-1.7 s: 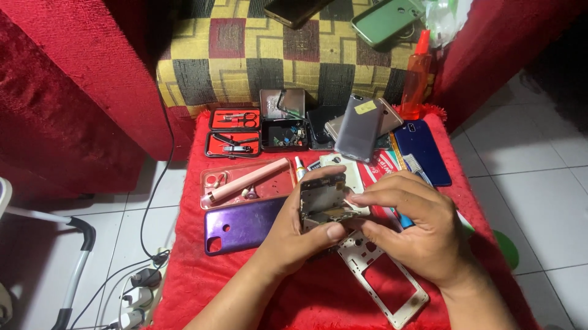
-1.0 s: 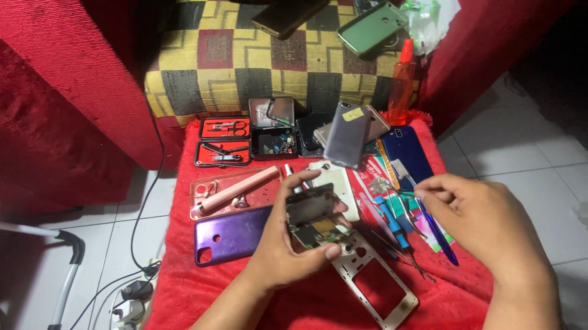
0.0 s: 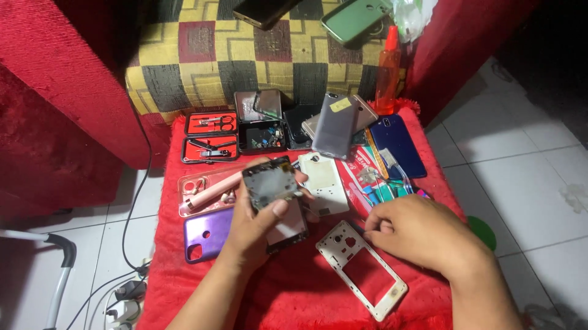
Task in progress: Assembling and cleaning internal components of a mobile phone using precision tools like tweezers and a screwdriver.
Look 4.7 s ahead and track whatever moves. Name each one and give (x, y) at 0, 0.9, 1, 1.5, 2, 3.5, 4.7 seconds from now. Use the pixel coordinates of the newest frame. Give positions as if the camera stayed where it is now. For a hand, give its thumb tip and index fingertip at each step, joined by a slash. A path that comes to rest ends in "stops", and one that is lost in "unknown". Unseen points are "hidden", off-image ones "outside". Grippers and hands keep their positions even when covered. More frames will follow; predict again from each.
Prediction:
phone chassis with screen: (276, 204) (303, 201) (302, 201) (305, 207) (307, 211) (301, 208) (306, 227)
green circuit board: (290, 196) (313, 225) (314, 225) (316, 233) (319, 236) (315, 231) (311, 213)
blue plastic pry tool: (361, 225) (332, 197) (333, 200) (328, 207) (325, 210) (325, 205) hidden
left hand: (287, 204)/(278, 168) (326, 238)/(305, 187) (326, 240)/(305, 186) (331, 249)/(310, 192) (334, 252)/(311, 194) (325, 242)/(305, 189) (247, 180)/(325, 171)
right hand: (375, 232)/(372, 243) (339, 202)/(331, 193) (338, 205)/(334, 196) (333, 211)/(327, 206) (328, 216)/(326, 187) (340, 208)/(343, 200) (297, 235)/(307, 194)

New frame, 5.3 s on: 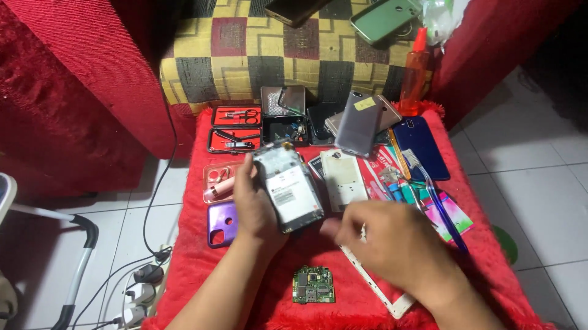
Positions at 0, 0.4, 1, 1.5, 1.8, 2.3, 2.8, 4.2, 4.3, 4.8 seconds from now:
phone chassis with screen: (288, 187) (373, 169) (397, 165) (399, 170) stops
green circuit board: (313, 285) (313, 285) (313, 285) (313, 285) (313, 285) (313, 285) (316, 289) (339, 193) (343, 194) (347, 195)
white phone mid-frame: (379, 280) (379, 280) (379, 280) (381, 272) (417, 193) (402, 167) stops
purple-handled toothbrush: (437, 203) (437, 203) (437, 203) (437, 203) (437, 203) (437, 203) (470, 199) (385, 166) stops
left hand: (250, 155)/(283, 152) (274, 166)/(296, 143) (254, 153)/(283, 165) (263, 153)/(287, 173) (260, 154)/(286, 174) (269, 157)/(287, 183) (327, 308)/(300, 279) (348, 198)/(334, 202) stops
right hand: (325, 230)/(354, 241) (392, 169)/(388, 158) (410, 169)/(414, 162) (375, 302)/(389, 238) (406, 207)/(435, 179) (451, 205)/(458, 218) (465, 213)/(482, 226) (364, 191)/(365, 199) (367, 190)/(368, 195) (372, 185)/(372, 199)

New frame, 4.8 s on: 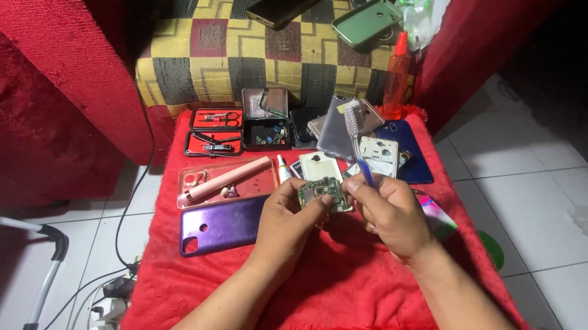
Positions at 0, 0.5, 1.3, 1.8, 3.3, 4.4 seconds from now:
green circuit board: (324, 195) (324, 196) (326, 199) (327, 198) (329, 189) (341, 182)
purple-handled toothbrush: (362, 165) (362, 165) (363, 166) (364, 166) (362, 168) (383, 159)
left hand: (327, 198)/(313, 201) (331, 199)/(315, 203) (334, 202)/(327, 197) (334, 201)/(327, 196) (332, 197)/(320, 177) (323, 202)/(330, 181)
right hand: (350, 184)/(350, 199) (344, 190)/(345, 196) (345, 187)/(342, 188) (353, 185)/(345, 190) (343, 197)/(344, 196) (354, 182)/(360, 181)

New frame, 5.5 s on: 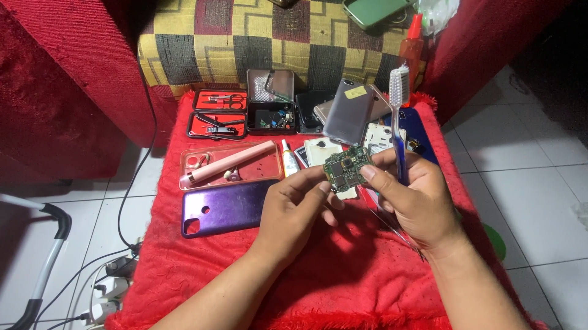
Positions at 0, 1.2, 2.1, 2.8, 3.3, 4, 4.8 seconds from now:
green circuit board: (348, 169) (333, 174) (287, 158) (304, 166) (321, 170) (322, 164) (331, 160)
purple-handled toothbrush: (399, 142) (372, 152) (364, 212) (369, 274) stops
blue plastic pry tool: hidden hidden hidden hidden hidden (381, 158) (368, 163)
left hand: (325, 187)/(335, 172) (299, 158)/(339, 150) (304, 162)/(284, 138) (322, 175)/(307, 140) (352, 191)/(321, 149) (325, 176)/(314, 149) (335, 180)/(321, 141)
right hand: (366, 170)/(371, 167) (346, 177)/(346, 171) (389, 218)/(396, 240) (392, 199)/(391, 204) (386, 196)/(388, 217) (383, 176)/(392, 175) (376, 170)/(378, 158)

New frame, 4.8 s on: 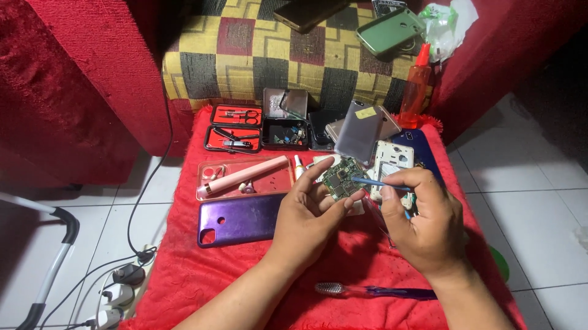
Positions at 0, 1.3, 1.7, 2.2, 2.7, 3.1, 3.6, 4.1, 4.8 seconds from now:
green circuit board: (345, 179) (350, 187) (347, 186) (334, 197) (333, 198) (334, 198) (336, 198) (346, 208) (345, 204)
blue plastic pry tool: (381, 184) (410, 195) (397, 209) (395, 203) (371, 194) (365, 194) (366, 194) (375, 189) (379, 190)
left hand: (350, 199)/(336, 160) (356, 205)/(343, 163) (344, 192)/(336, 160) (285, 170)/(341, 166) (287, 170)/(345, 172) (288, 169)/(341, 168) (290, 172)/(345, 169) (355, 217)/(339, 192) (359, 209)/(354, 185)
right hand: (390, 191)/(391, 179) (377, 193)/(401, 198) (361, 195)/(391, 215) (414, 183)/(393, 190) (365, 196)/(363, 190) (361, 195)/(357, 189) (360, 196)/(360, 187) (368, 188)/(364, 190) (372, 190)/(372, 192)

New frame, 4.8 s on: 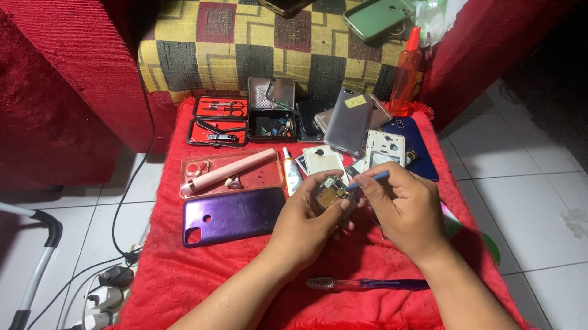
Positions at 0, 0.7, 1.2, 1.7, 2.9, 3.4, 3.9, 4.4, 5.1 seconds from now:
green circuit board: (334, 195) (332, 194) (330, 191) (272, 165) (330, 177) (331, 177) (332, 186) stops
blue plastic pry tool: (367, 181) (375, 172) (380, 186) (363, 184) (374, 176) (368, 179) (361, 188) (363, 180) (359, 177)
left hand: (348, 200)/(343, 176) (347, 208)/(341, 178) (343, 203)/(335, 173) (273, 162)/(265, 144) (328, 182)/(330, 171) (328, 183)/(333, 169) (337, 186)/(331, 178) (329, 179)/(333, 177) (325, 174)/(328, 172)
right hand: (360, 180)/(361, 183) (376, 158)/(363, 171) (358, 195)/(353, 192) (354, 188)/(347, 185) (360, 175)/(357, 176) (357, 176)/(356, 177) (346, 183)/(345, 185) (356, 177)/(351, 180) (351, 176)/(345, 176)

